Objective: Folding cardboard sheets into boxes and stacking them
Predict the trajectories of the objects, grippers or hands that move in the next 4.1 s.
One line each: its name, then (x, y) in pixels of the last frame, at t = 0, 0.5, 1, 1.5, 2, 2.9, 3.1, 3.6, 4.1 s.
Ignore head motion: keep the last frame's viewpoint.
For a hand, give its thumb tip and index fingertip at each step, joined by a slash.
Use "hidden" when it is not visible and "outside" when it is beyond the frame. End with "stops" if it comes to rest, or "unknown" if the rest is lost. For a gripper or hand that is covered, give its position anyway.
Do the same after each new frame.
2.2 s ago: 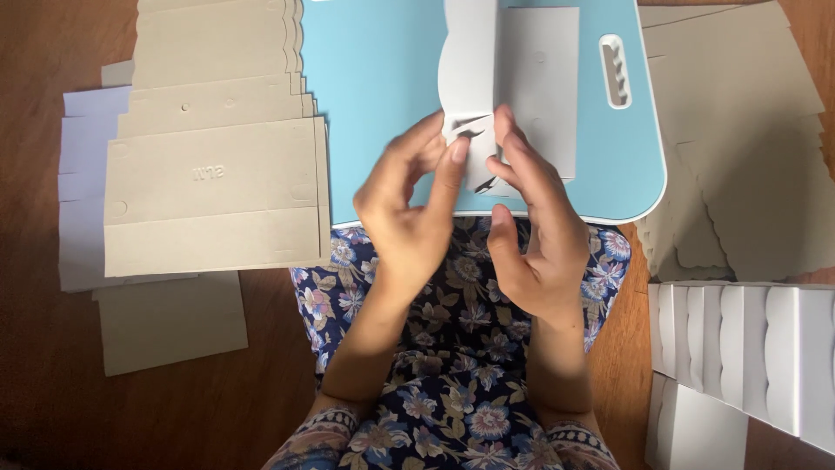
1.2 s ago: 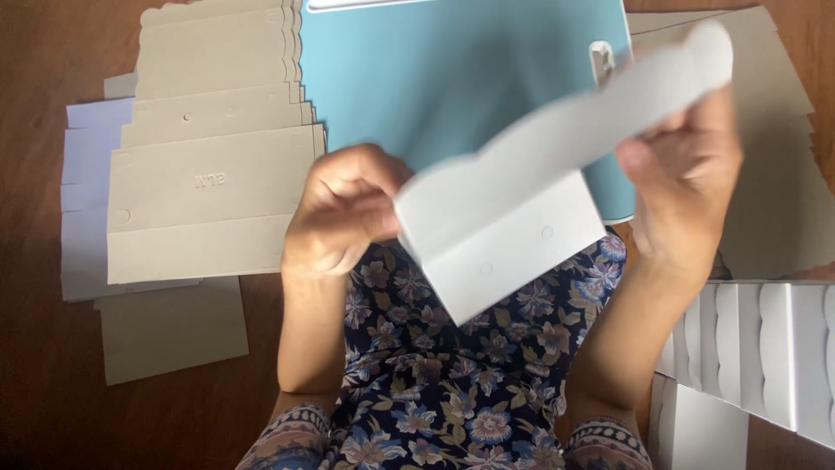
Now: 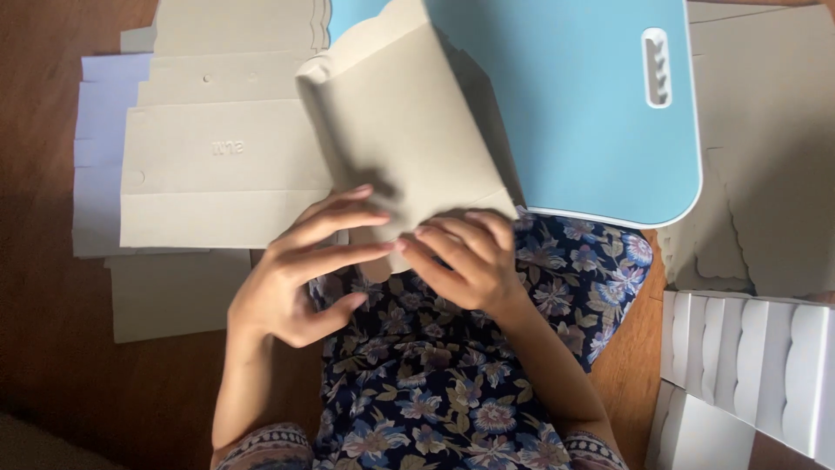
white folded cardboard box: (411, 144) (409, 126) (503, 131) (500, 134) (503, 126) (490, 115) (489, 119) (502, 116) (512, 117)
left hand: (366, 283)/(389, 252) (342, 249)/(342, 244) (440, 230)/(439, 222) (423, 242)/(439, 238) (427, 234)/(442, 224) (427, 233)/(428, 224) (430, 244)/(431, 224) (425, 220)/(428, 212) (441, 216)/(433, 214)
right hand: (398, 241)/(401, 240) (376, 242)/(367, 234) (448, 230)/(437, 242) (446, 233)/(438, 252) (452, 239)/(442, 236) (449, 227)/(442, 226) (442, 225)/(435, 221) (441, 216)/(452, 221) (448, 212)/(457, 216)

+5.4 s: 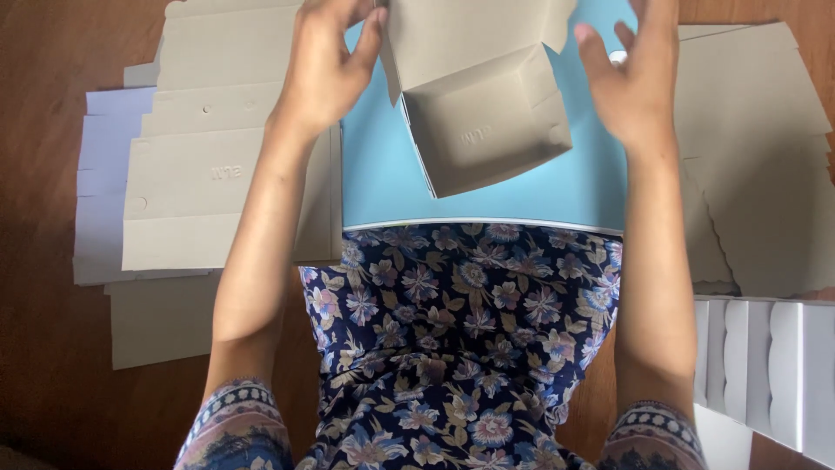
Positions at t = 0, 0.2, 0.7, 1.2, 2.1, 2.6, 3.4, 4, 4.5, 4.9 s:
white folded cardboard box: (476, 85) (489, 88) (481, 107) (489, 115) (476, 112) (476, 111) (478, 124) (793, 161) (716, 233) (698, 247)
left hand: (376, 11)/(369, 25) (374, 33)/(400, 8) (374, 122)/(428, 93) (408, 165)/(433, 141) (408, 156)/(382, 131) (406, 151)/(418, 132) (423, 146)/(409, 119) (700, 139)/(717, 102) (681, 211)/(686, 188) (666, 227)/(668, 205)
right hand: (587, 30)/outside (607, 12)/outside (567, 135)/(538, 101) (561, 164)/(550, 130) (514, 175)/(533, 134) (510, 173)/(533, 131) (536, 173)/(541, 157) (787, 250)/(796, 232) (685, 263)/(680, 284) (657, 276)/(659, 296)

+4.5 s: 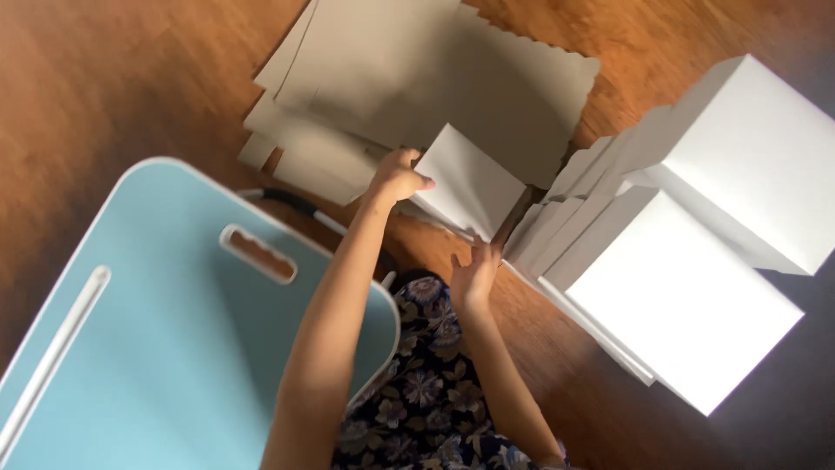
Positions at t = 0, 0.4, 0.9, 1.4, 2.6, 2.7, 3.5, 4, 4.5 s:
white folded cardboard box: (472, 183) (479, 191) (489, 201) stops
left hand: (436, 188)/(424, 160) (444, 201)/(432, 174) (457, 175)/(443, 137) (49, 449)/outside outside outside outside outside outside
right hand: (476, 234)/(497, 233) (477, 249)/(499, 245) (473, 261)/(475, 260) (442, 341)/(483, 299) outside outside outside (160, 402)/(163, 395) (230, 346)/(227, 342)

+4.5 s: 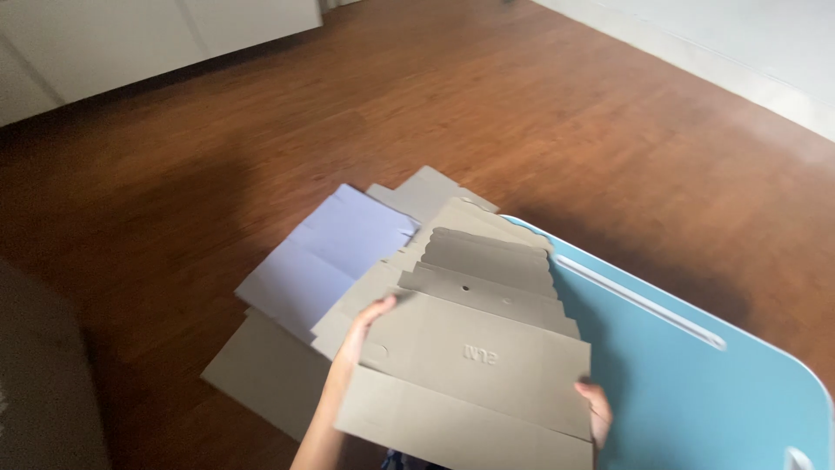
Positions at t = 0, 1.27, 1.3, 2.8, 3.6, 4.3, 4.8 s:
scalloped cardboard box sheet: (483, 326) outside outside (745, 457) (722, 446) (701, 432) (733, 454)
left hand: (405, 317)/(408, 303) (565, 442)/(563, 391) (560, 441)/(556, 389) outside/(612, 453) (601, 419)/(561, 365) (576, 363)/(559, 336) (668, 431)/(661, 408)
right hand: (599, 394)/(587, 383) outside outside outside outside outside outside

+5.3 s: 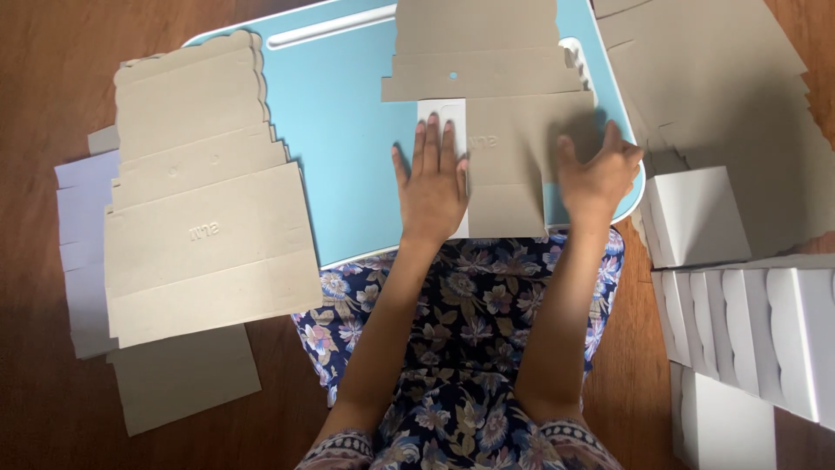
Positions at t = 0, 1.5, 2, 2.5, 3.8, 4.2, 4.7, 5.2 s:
scalloped cardboard box sheet: (489, 104) (494, 88) (488, 92) (480, 88) (473, 135) (471, 136) stops
left hand: (464, 159)/(450, 125) (430, 107)/(378, 87) (422, 79)/(396, 70) (416, 70)/(382, 54) (480, 147)/(426, 95) (478, 147)/(426, 97) (469, 154)/(424, 102) (465, 143)/(424, 101)
right hand: (563, 144)/(607, 124) (516, 93)/(586, 64) (503, 109)/(594, 35) (510, 72)/(517, 40) (501, 70)/(556, 60) (493, 68)/(519, 58) (535, 46)/(519, 32) (480, 61)/(501, 25)

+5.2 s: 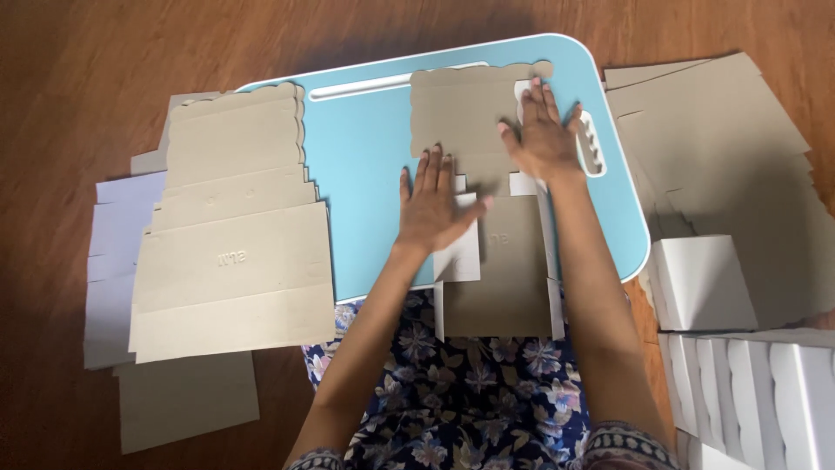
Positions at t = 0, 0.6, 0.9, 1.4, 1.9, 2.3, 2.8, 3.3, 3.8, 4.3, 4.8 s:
scalloped cardboard box sheet: (489, 196) (486, 196) (483, 201) (479, 211) (478, 215) (480, 212) (487, 216) (485, 213) (475, 213) (461, 228) (479, 233)
left hand: (485, 198)/(449, 156) (413, 125)/(401, 116) (443, 106)/(438, 106) (441, 105)/(438, 107) (436, 117)/(434, 91) (438, 114)/(435, 91) (424, 117)/(423, 74) (411, 98)/(404, 86) (400, 98)/(413, 92) (423, 106)/(421, 89) (430, 120)/(433, 97)
right hand: (503, 124)/(525, 93) (483, 129)/(521, 84) (481, 133)/(520, 91) (479, 144)/(514, 101) (492, 97)/(516, 97) (492, 86)/(516, 71) (510, 108)/(506, 68) (518, 107)/(537, 86) (507, 112)/(498, 77) (502, 122)/(512, 89) (515, 110)/(516, 108)

